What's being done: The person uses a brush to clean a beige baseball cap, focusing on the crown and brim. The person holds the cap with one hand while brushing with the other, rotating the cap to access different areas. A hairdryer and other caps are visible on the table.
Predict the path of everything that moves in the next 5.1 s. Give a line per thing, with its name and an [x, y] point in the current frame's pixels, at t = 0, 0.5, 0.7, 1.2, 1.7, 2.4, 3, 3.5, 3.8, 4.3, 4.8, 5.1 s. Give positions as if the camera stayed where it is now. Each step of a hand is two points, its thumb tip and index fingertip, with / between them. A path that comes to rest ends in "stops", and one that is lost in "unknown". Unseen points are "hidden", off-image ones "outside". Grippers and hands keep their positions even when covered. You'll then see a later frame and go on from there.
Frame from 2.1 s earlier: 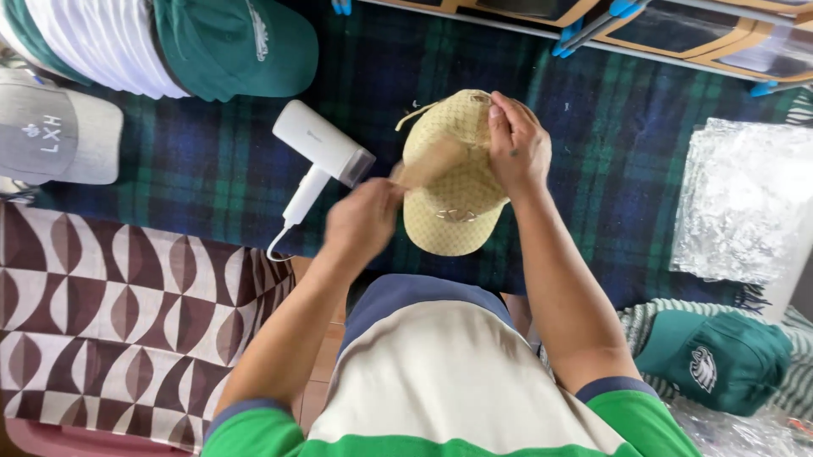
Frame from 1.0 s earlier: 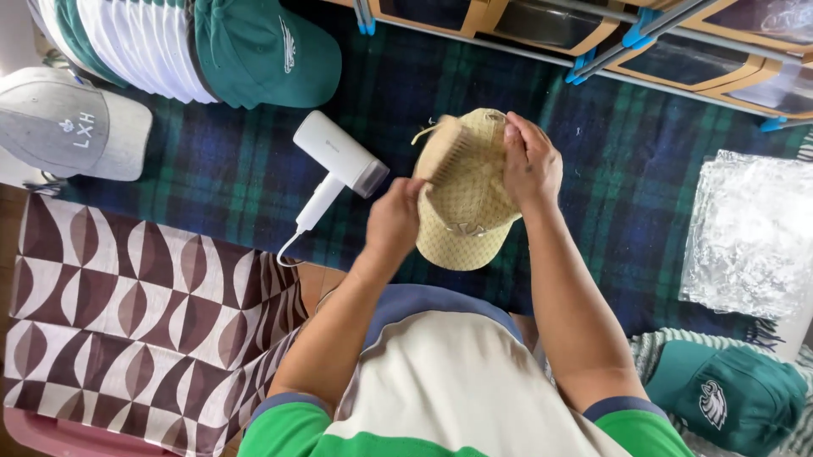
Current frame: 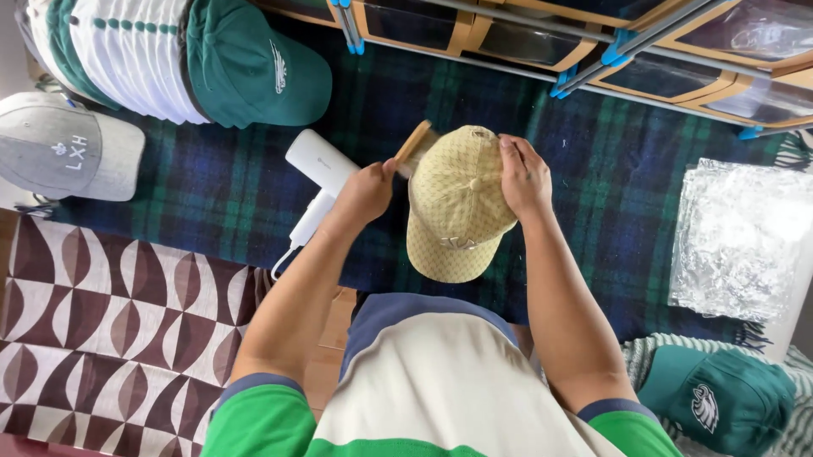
wooden brush: [408, 151] [397, 179] [399, 203] [454, 208] [414, 223] [416, 240] [389, 189] [454, 164] [433, 128] [452, 114] [460, 141] [474, 162]
left hand: [396, 163]/[384, 184] [385, 189]/[384, 213] [386, 218]/[398, 239] [430, 233]/[421, 237] [398, 250]/[410, 260] [399, 233]/[386, 230] [388, 206]/[382, 219] [425, 179]/[423, 163] [417, 131]/[405, 142] [448, 111]/[432, 122] [433, 161]/[421, 162] [442, 175]/[434, 170]
right hand: [510, 157]/[505, 142] [510, 138]/[503, 137] [509, 141]/[500, 141] [507, 138]/[501, 138] [507, 144]/[501, 140] [506, 140]/[502, 140] [510, 138]/[503, 139] [515, 142]/[505, 142] [517, 142]/[505, 141] [526, 150]/[514, 148] stops

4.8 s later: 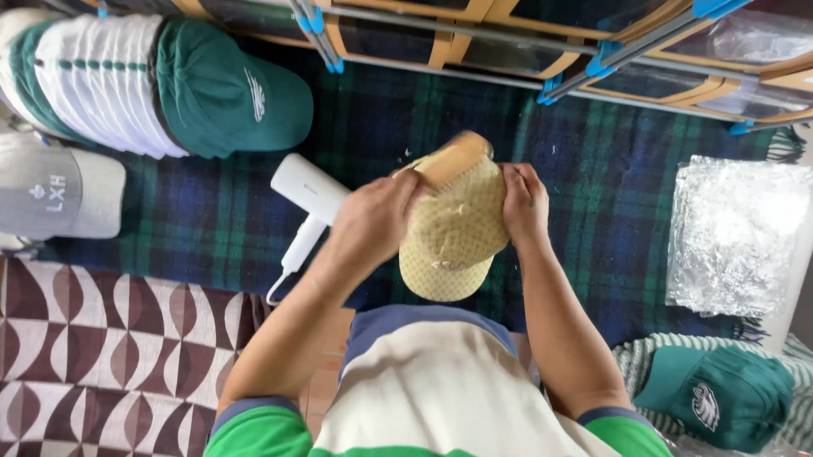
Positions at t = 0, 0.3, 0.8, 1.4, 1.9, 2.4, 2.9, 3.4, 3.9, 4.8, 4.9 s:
wooden brush: [445, 165] [460, 189] [401, 175] [407, 151] [379, 223] [380, 228] [418, 223] [397, 264] [411, 272] [458, 306] [459, 303]
left hand: [418, 187]/[407, 187] [427, 204]/[420, 197] [382, 194]/[378, 202] [401, 143]/[387, 152] [366, 235]/[370, 251] [377, 253]/[389, 260] [408, 250]/[408, 254] [404, 287]/[407, 285] [362, 266]/[411, 265] [373, 262]/[409, 264] [390, 262]/[411, 263]
right hand: [513, 172]/[498, 169] [509, 172]/[502, 170] [500, 168]/[495, 155] [506, 168]/[498, 158] [505, 167]/[497, 160] [505, 169]/[496, 159] [505, 169]/[497, 161] [413, 321]/[415, 297] [434, 303]/[428, 280] [472, 327]/[474, 309] [473, 326]/[477, 310]

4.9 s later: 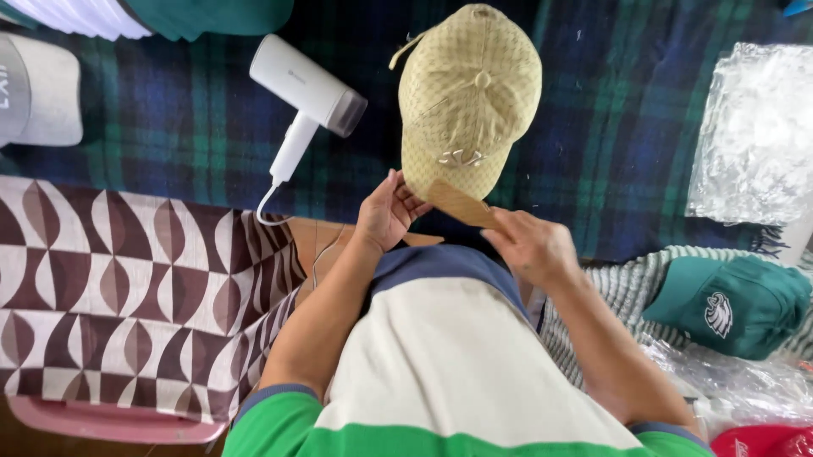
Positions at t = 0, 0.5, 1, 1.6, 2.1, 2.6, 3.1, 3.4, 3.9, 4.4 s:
wooden brush: [467, 208] [494, 202] [457, 222] [559, 148] [421, 175] [505, 186] [525, 177] [483, 180] [560, 122] [481, 197]
left hand: [389, 169]/[413, 171] [402, 174]/[408, 178] [404, 180]/[409, 183] [401, 176]/[409, 177] [358, 171]/[406, 170] [406, 177]/[412, 177] stops
right hand: [483, 232]/[487, 215] [510, 220]/[518, 209] [491, 211]/[496, 208] [564, 176]/[572, 166] [451, 203]/[432, 181] [521, 204]/[529, 195] [546, 188]/[552, 187] [514, 187]/[515, 184] [543, 158]/[551, 161] [505, 194]/[518, 189]

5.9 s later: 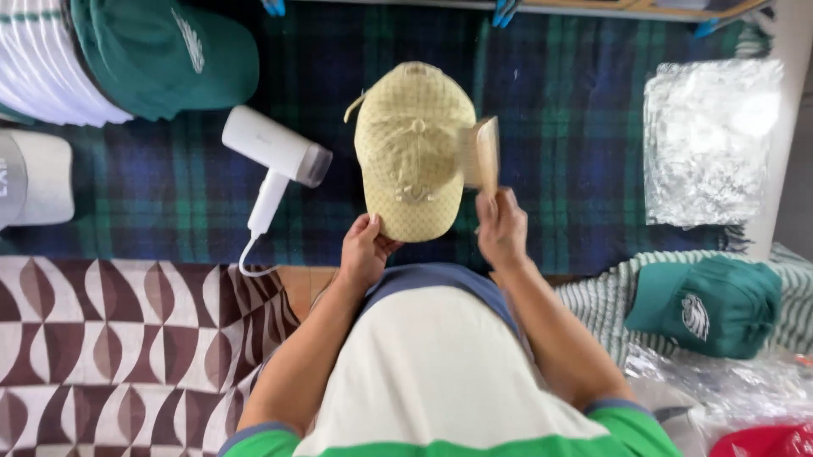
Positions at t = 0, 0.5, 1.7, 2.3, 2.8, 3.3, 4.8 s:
wooden brush: [485, 165] [451, 219] [471, 197] [500, 141] [523, 143] [382, 173] [302, 133]
left hand: [377, 211]/[384, 211] [376, 212]/[381, 213] [377, 211]/[384, 212] [378, 212]/[385, 213] [375, 210]/[380, 215] [386, 206]/[388, 212] [266, 163]/[281, 152]
right hand: [488, 192]/[491, 201] [471, 227]/[479, 216] [490, 203]/[500, 198] [502, 176]/[496, 194] [515, 183]/[511, 183] [462, 182]/[453, 171] [417, 67]/[420, 56]

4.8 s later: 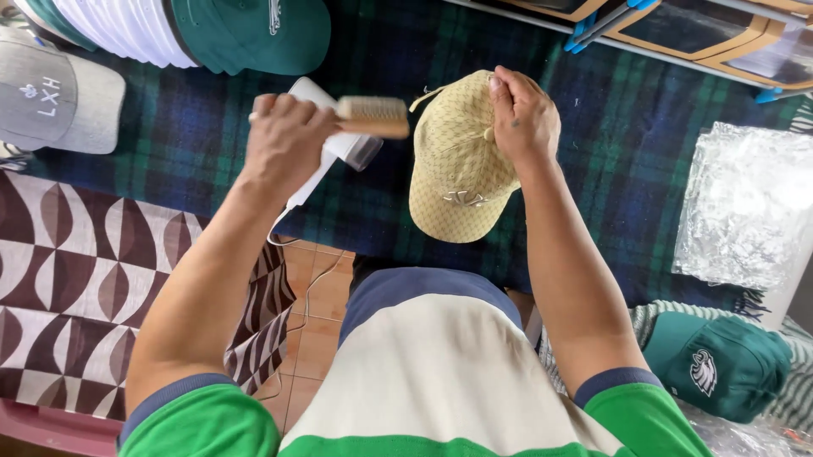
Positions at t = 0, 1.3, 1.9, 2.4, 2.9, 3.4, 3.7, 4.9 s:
wooden brush: [365, 119] [428, 88] [493, 127] [476, 67] [465, 73] [446, 49] [455, 60] [420, 96]
left hand: [323, 142]/[340, 134] [408, 120]/[400, 130] [440, 138]/[460, 105] [447, 70]/[441, 75] [430, 101]/[432, 94] [440, 72]/[436, 71] [445, 69]/[441, 73] [403, 120]/[397, 125]
right hand: [496, 78]/[498, 67] [512, 76]/[506, 70] [525, 83]/[514, 82] [535, 83]/[520, 85] [536, 84]/[520, 88] [537, 88]/[523, 90] [539, 91]/[524, 93] [525, 92]/[520, 83]

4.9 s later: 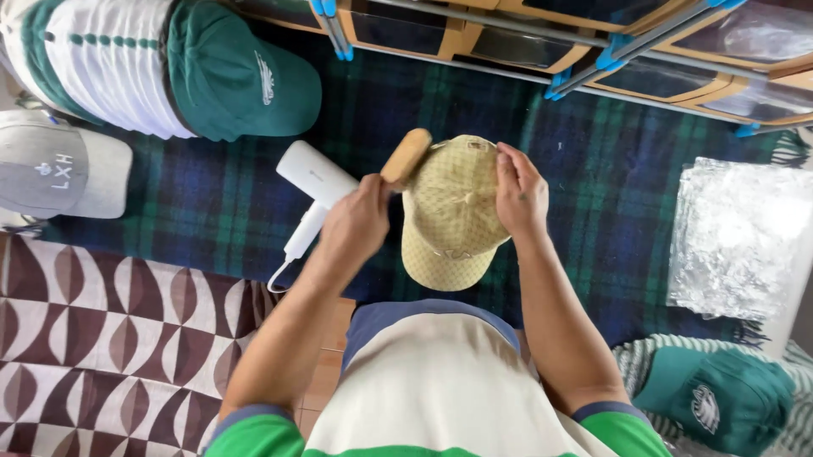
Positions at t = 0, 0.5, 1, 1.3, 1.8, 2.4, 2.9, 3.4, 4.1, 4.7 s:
wooden brush: [401, 165] [392, 199] [391, 185] [455, 157] [398, 172] [414, 222] [392, 220] [390, 237] [420, 264] [406, 280]
left hand: [386, 189]/[382, 191] [379, 224]/[388, 227] [389, 210]/[384, 206] [430, 177]/[424, 175] [386, 193]/[387, 202] [405, 256]/[405, 247] [388, 252]/[397, 256] [404, 273]/[409, 283] [398, 253]/[402, 253] [353, 243]/[400, 248]
right hand: [500, 157]/[495, 147] [503, 152]/[497, 145] [508, 155]/[502, 148] [509, 156]/[501, 149] [508, 156]/[501, 151] [509, 152]/[501, 149] [510, 155]/[502, 153] [410, 299]/[421, 272] [437, 302]/[436, 276] [428, 302]/[438, 288]

